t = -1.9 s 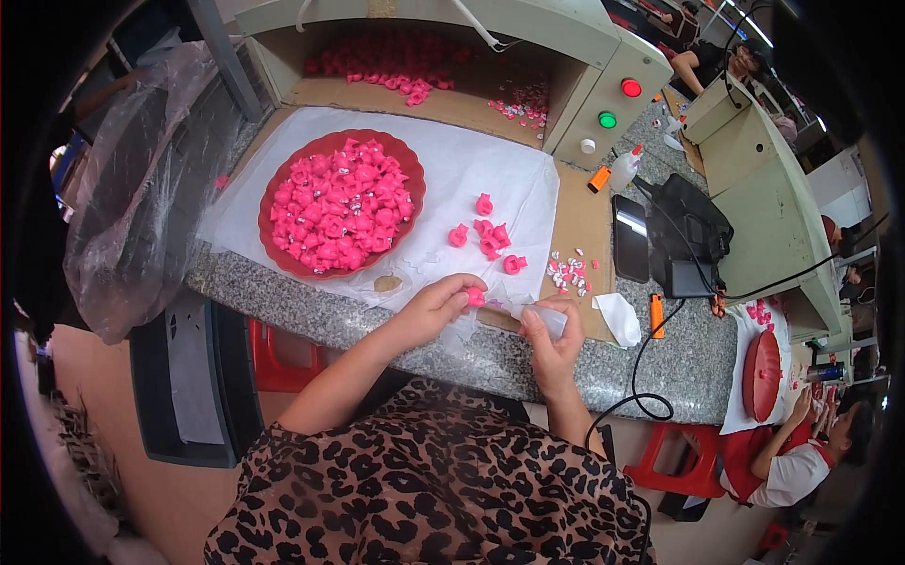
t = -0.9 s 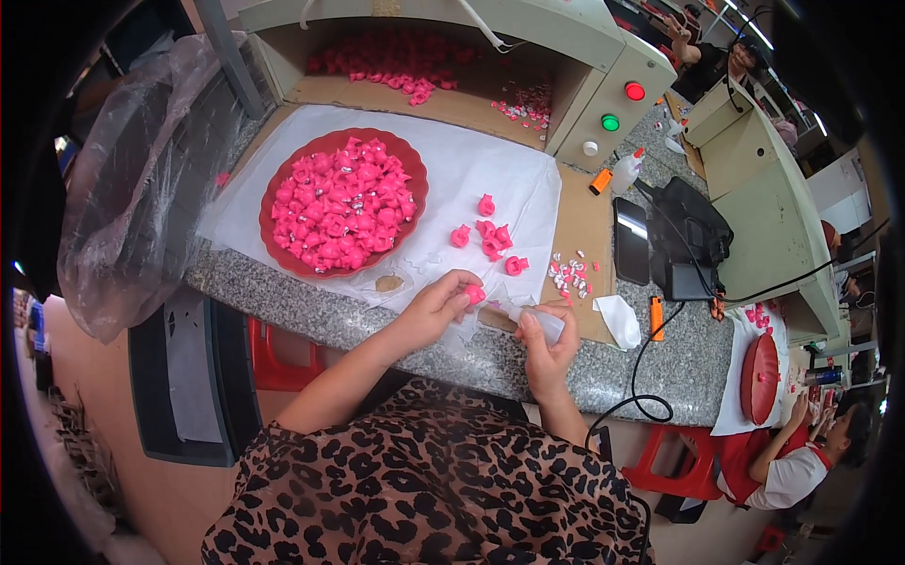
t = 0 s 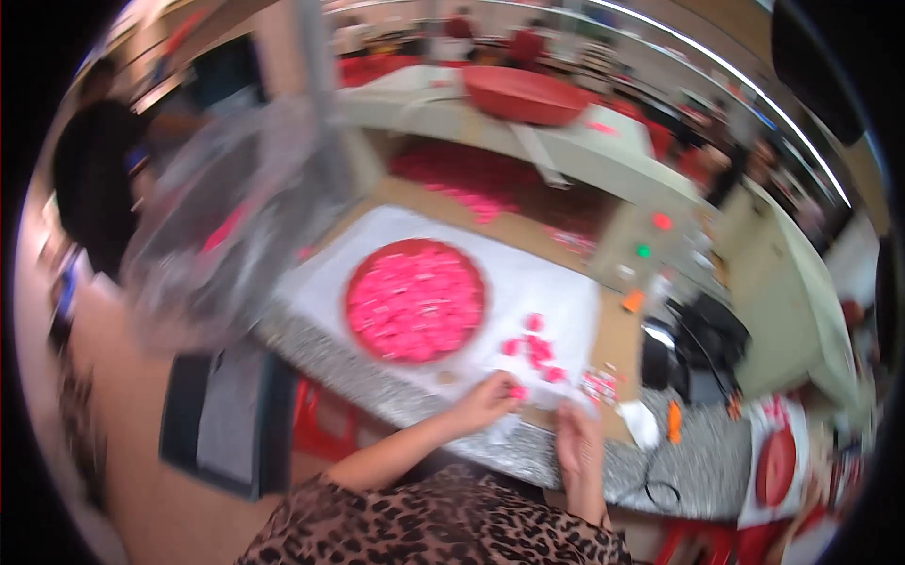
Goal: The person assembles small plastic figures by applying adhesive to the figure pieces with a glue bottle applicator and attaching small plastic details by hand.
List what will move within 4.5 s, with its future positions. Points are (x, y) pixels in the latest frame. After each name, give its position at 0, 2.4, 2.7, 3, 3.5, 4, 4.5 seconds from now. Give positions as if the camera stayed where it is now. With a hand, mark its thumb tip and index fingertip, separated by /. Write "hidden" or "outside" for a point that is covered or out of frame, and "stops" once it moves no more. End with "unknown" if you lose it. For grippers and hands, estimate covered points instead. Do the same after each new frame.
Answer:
small translucent glue bottle: (577, 404) (600, 415) (606, 429) (598, 431) (593, 422) (598, 431) (597, 437)
pink plastic figure: (516, 393) (544, 406) (424, 429) (261, 421) (256, 415) (258, 405) (268, 414)
left hand: (519, 404)/(519, 394) (545, 404)/(546, 405) (420, 431)/(429, 426) (264, 423)/(266, 419) (253, 416)/(254, 414) (256, 408)/(260, 404) (264, 415)/(267, 411)
right hand: (577, 408)/(579, 391) (598, 406)/(600, 407) (611, 400)/(612, 402) (602, 407)/(599, 417) (598, 409)/(598, 412) (607, 402)/(603, 410) (609, 406)/(604, 413)

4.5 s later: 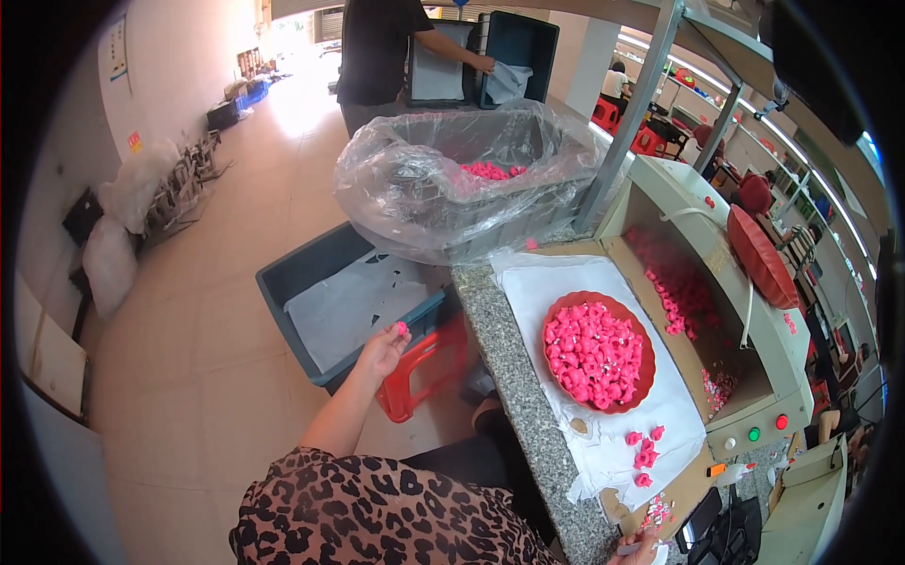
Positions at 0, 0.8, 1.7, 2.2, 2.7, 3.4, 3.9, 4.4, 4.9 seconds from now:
small translucent glue bottle: (629, 548) (614, 539) (627, 535) (623, 536) (625, 530) (615, 534) stops
pink plastic figure: (400, 329) (622, 492) (616, 500) (615, 503) (618, 498) (618, 508) stops
left hand: (397, 327)/(401, 326) (624, 493)/(633, 491) (615, 502)/(623, 500) (615, 508)/(621, 505) (616, 503)/(620, 500) (613, 507)/(625, 502) (613, 515)/(615, 522) (622, 511)/(620, 519) (618, 511)/(620, 513)
right hand: (657, 532)/(648, 534) (639, 520)/(639, 521) (622, 515)/(622, 511) (619, 516)/(618, 513) (626, 510)/(620, 508) (627, 517)/(618, 517) (617, 516)/(608, 513) (622, 513)/(614, 511) (626, 515)/(617, 517)

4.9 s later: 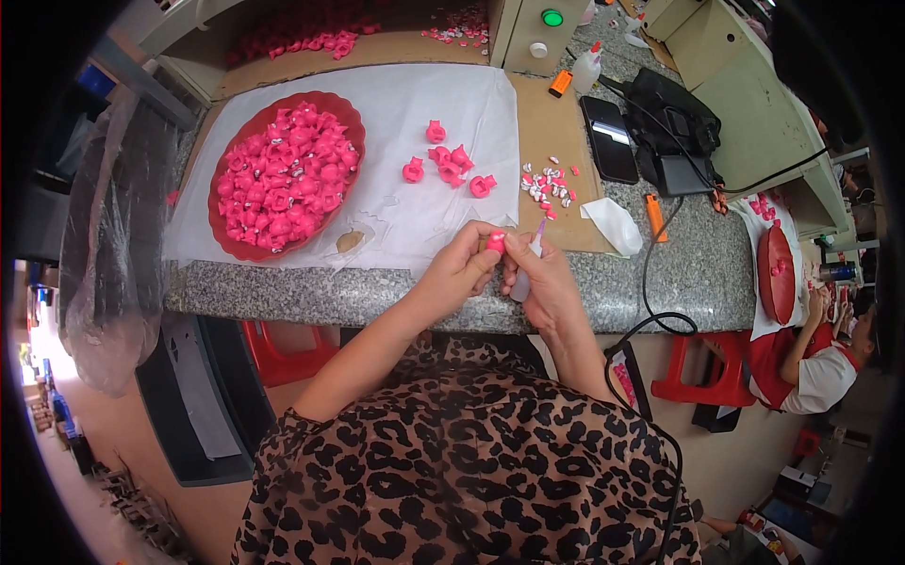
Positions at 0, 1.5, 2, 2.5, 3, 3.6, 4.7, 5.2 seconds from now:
small translucent glue bottle: (529, 261) (540, 235) (545, 251) (538, 256) (537, 256) (549, 248) stops
pink plastic figure: (413, 169) (447, 210) (464, 225) (465, 225) (465, 226) (468, 223) (465, 236) (465, 236)
left hand: (499, 250)/(508, 243) (439, 209)/(454, 207) (477, 236)/(474, 217) (473, 239)/(471, 219) (473, 238)/(471, 221) (476, 238)/(474, 215) (461, 243)/(477, 219) (460, 245)/(476, 218)
right hand: (515, 238)/(510, 248) (544, 235)/(548, 215) (535, 249)/(542, 240) (526, 253)/(537, 244) (525, 253)/(535, 244) (540, 243)/(547, 237) stops

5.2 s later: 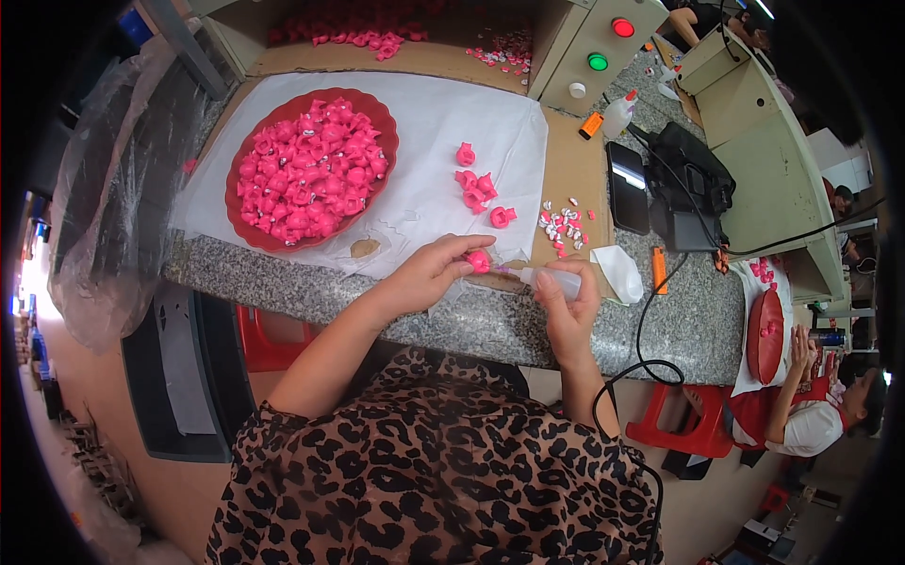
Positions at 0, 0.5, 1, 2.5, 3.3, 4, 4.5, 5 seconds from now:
small translucent glue bottle: (556, 281) (551, 288) (549, 288) (597, 252) (548, 288) (538, 287) (539, 290) (529, 294)
pink plastic figure: (478, 261) (477, 259) (476, 258) (496, 266) (498, 274) stops
left hand: (471, 269)/(491, 245) (472, 270)/(488, 242) (473, 270)/(485, 252) (499, 285)/(498, 269) (500, 279)/(507, 266) (499, 283)/(505, 270) (511, 286)/(524, 270) (501, 286)/(516, 287)
right hand: (543, 279)/(554, 272) (541, 284)/(550, 278) (540, 285)/(548, 279) (583, 245)/(592, 254) (520, 279)/(518, 280) (519, 277)/(516, 280) (525, 281)/(517, 280) (518, 281)/(505, 290)

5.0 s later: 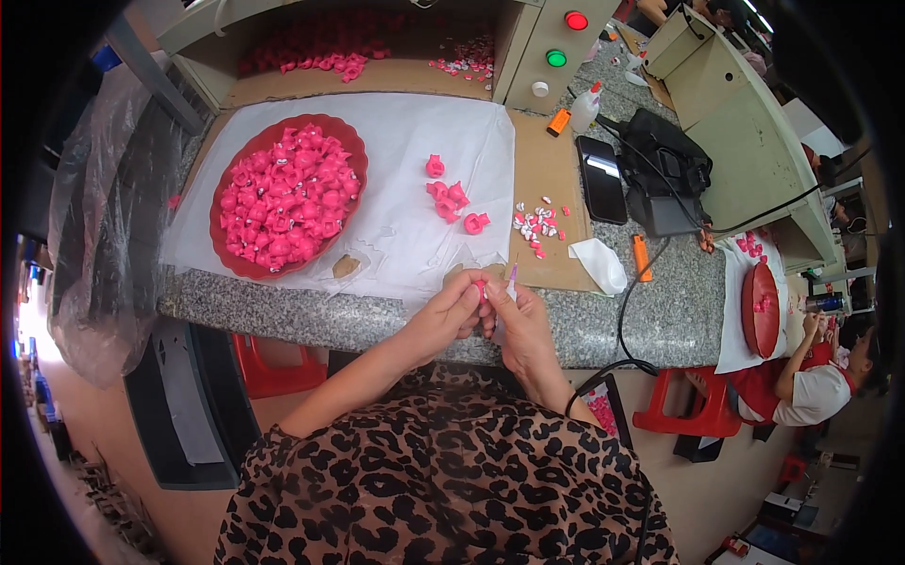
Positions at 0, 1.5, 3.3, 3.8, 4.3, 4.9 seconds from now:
small translucent glue bottle: (509, 297) (509, 297) (542, 265) (526, 287) stops
pink plastic figure: (475, 223) (475, 223) (456, 256) stops
left hand: (480, 291)/(496, 291) (472, 290)/(491, 288) (462, 271)/(464, 250) stops
right hand: (496, 285)/(485, 295) (500, 280)/(485, 293) (551, 263)/(548, 253) (518, 287)/(525, 277) stops

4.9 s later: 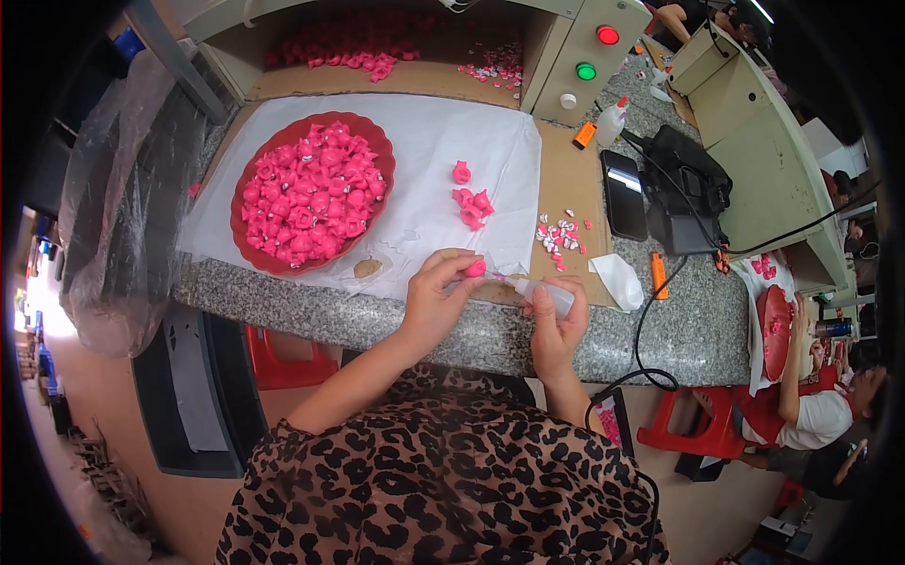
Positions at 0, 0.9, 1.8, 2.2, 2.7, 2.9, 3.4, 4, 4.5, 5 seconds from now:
small translucent glue bottle: (549, 297) (553, 290) (553, 290) (552, 295) (552, 294) (551, 294) (546, 298) (554, 287) (596, 283) (597, 249)
pink plastic figure: (474, 267) (475, 276) (476, 278) (475, 275) (473, 273) (472, 273) (469, 273) (461, 270) (494, 276) (496, 283)
right hand: (543, 293)/(548, 286) (544, 288)/(549, 281) (545, 288)/(549, 280) (541, 292)/(548, 287) (543, 291)/(547, 285) (544, 289)/(549, 285) (539, 293)/(543, 288) (555, 294)/(554, 281) (598, 280)/(596, 271) (581, 250)/(594, 255)

